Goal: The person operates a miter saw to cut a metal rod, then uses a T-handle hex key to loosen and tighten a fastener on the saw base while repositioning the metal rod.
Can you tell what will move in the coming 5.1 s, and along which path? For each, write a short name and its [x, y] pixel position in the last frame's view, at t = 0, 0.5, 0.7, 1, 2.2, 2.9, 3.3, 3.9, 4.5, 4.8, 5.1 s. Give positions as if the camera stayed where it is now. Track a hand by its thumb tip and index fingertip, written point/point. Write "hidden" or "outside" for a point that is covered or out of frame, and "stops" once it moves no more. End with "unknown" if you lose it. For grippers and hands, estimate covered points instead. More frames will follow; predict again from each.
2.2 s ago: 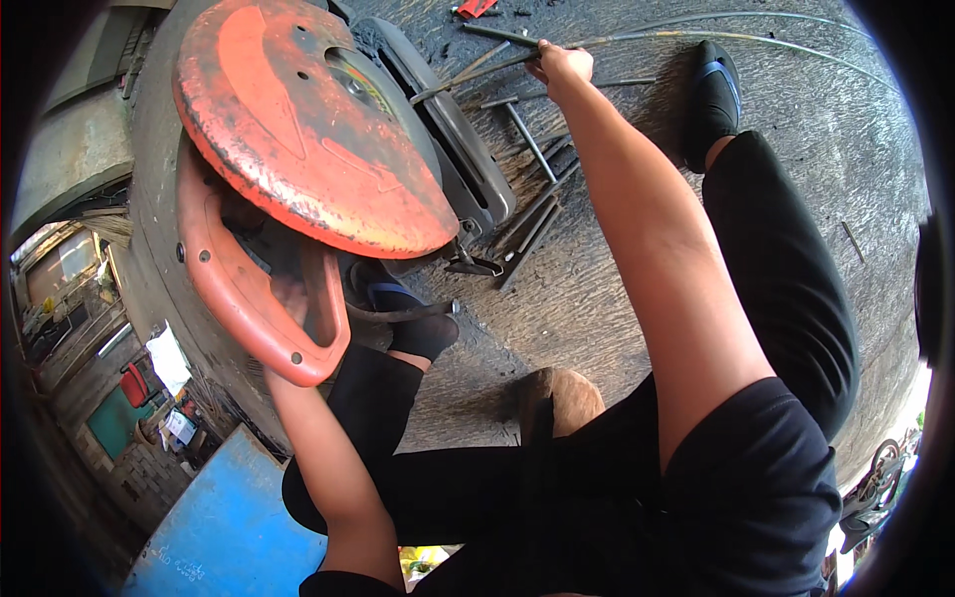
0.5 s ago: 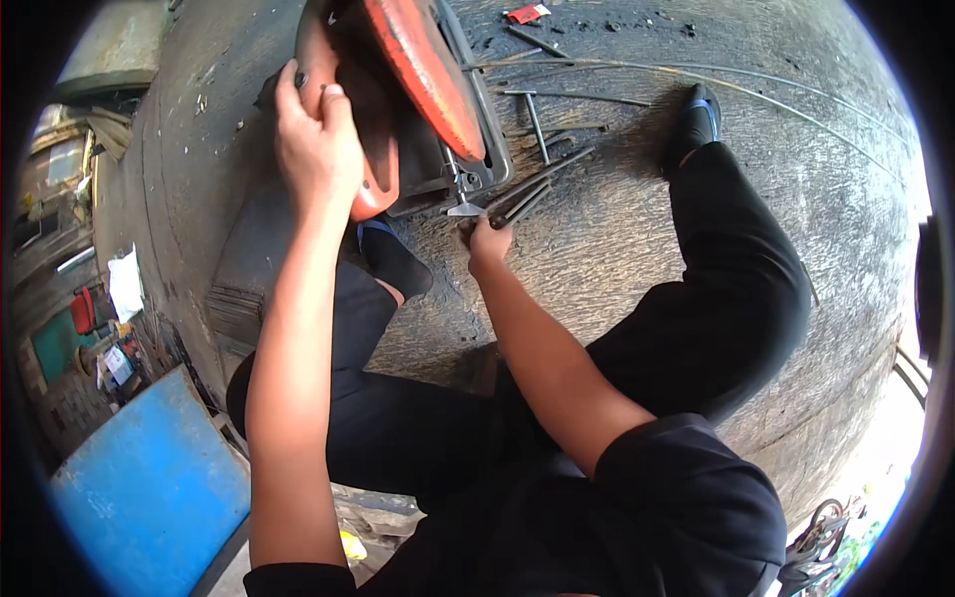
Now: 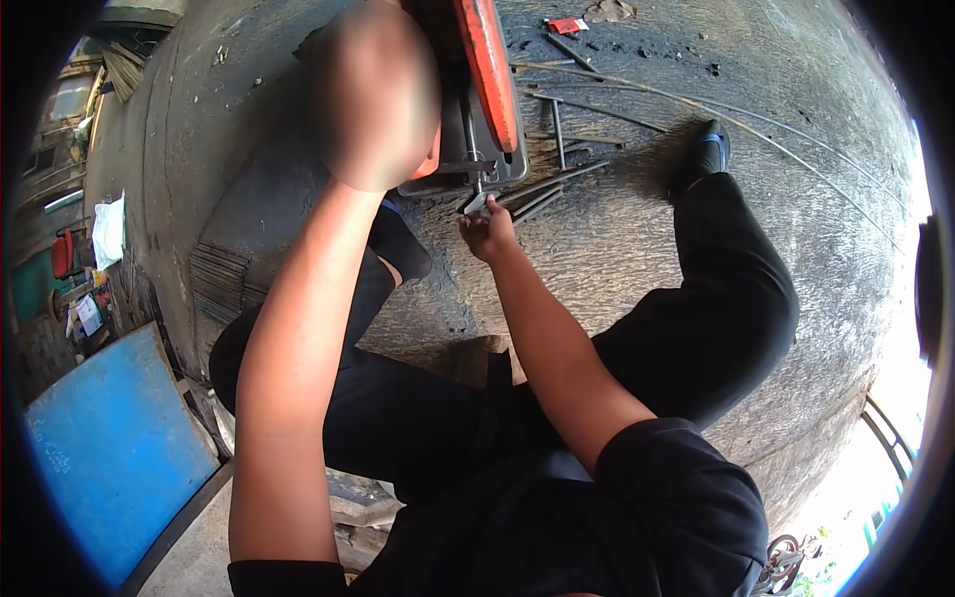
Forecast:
orange chop saw: [451, 67] [443, 78] [454, 71] [440, 67] [424, 75] [424, 75] [424, 75] [424, 75] [441, 80] [437, 89] [439, 81]
left hand: [403, 43]/[361, 16] [401, 42]/[357, 16] [411, 39]/[365, 13] [365, 77]/[324, 58] [482, 206]/[459, 212] [451, 197]/[458, 211] [484, 203]/[502, 198] [449, 257]/[455, 269] [405, 53]/[357, 20] [405, 76]/[362, 40] [403, 79]/[359, 42]
right hand: [484, 199]/[475, 202] [470, 196]/[480, 201] [491, 189]/[481, 194] [493, 195]/[477, 197] [501, 206]/[512, 192] [468, 221]/[493, 196] [450, 201]/[501, 201] [476, 213]/[502, 205] [480, 228]/[507, 195] stops

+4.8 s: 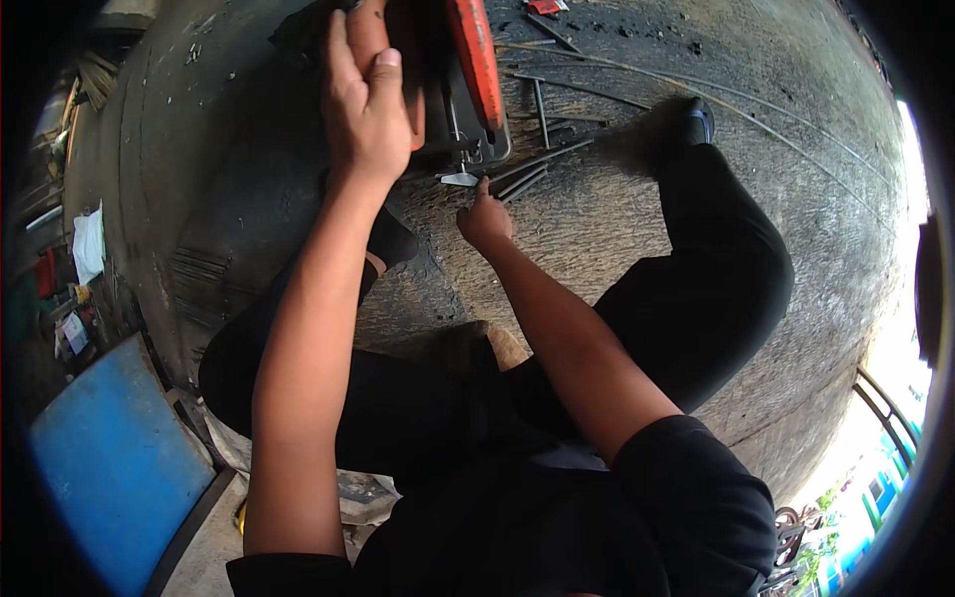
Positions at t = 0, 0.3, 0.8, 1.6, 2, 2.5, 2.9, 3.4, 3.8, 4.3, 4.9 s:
orange chop saw: [425, 63] [427, 54] [425, 42] [393, 40] stops
metal T-handle: [460, 179] [455, 179] [452, 177] [462, 182] [469, 202] [484, 205] [484, 195] [483, 183] [476, 186] [477, 187] [493, 188]
left hand: [393, 48]/[347, 14] [391, 51]/[345, 16] [382, 49]/[339, 16] [451, 196]/[462, 196] [459, 176]/[468, 173] [457, 168]/[474, 165] [452, 172]/[470, 165] [465, 173]/[468, 167] [475, 171]/[476, 167] [477, 177]/[470, 175] [484, 182]/[465, 172]
right hand: [467, 214]/[491, 178] [465, 216]/[489, 179] [439, 210]/[480, 182] [443, 188]/[487, 183] [458, 193]/[454, 188] [465, 192]/[463, 190] [482, 194]/[469, 189] [511, 155]/[511, 164] [503, 158]/[507, 168] [499, 158]/[513, 167] [510, 146]/[518, 155]

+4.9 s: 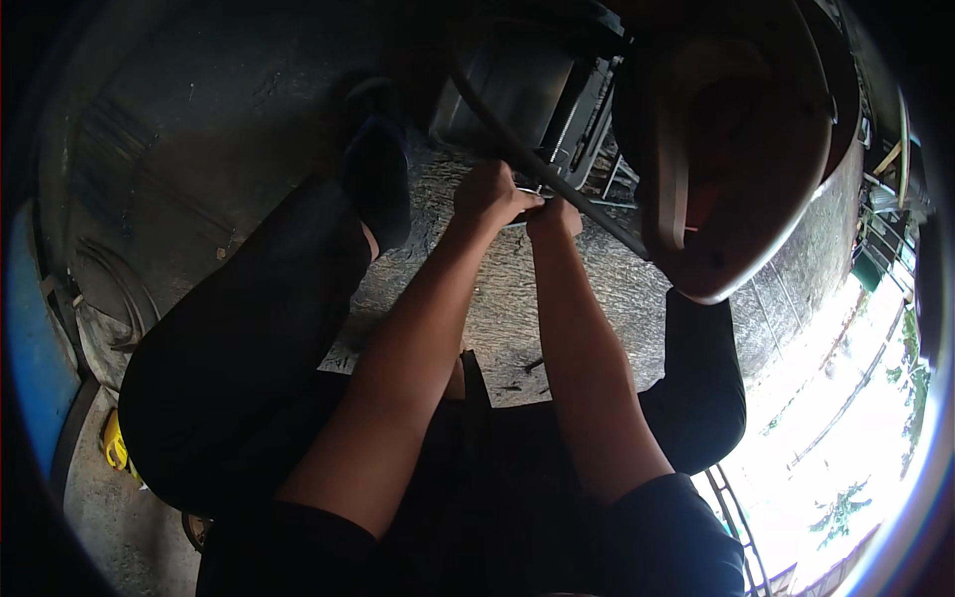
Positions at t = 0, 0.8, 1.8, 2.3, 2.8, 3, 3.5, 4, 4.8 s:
metal T-handle: [530, 201] [543, 193] [545, 190] [537, 192] [535, 184] [535, 187] [529, 191] [531, 189] [544, 193]
left hand: [536, 200]/[513, 171] [538, 189]/[517, 192] [545, 171]/[558, 179] [528, 181]/[538, 181] [535, 166]/[549, 169] [540, 167]/[552, 170] [504, 168]/[512, 170] [509, 168]/[526, 169] [536, 179]/[524, 179]
right hand: [569, 169]/[563, 175] [574, 166]/[570, 170] [514, 192]/[522, 193] [519, 204]/[515, 203] [515, 198]/[515, 205] [515, 202]/[518, 205] [527, 209]/[517, 201] [524, 204]/[523, 208] [581, 192]/[573, 202]

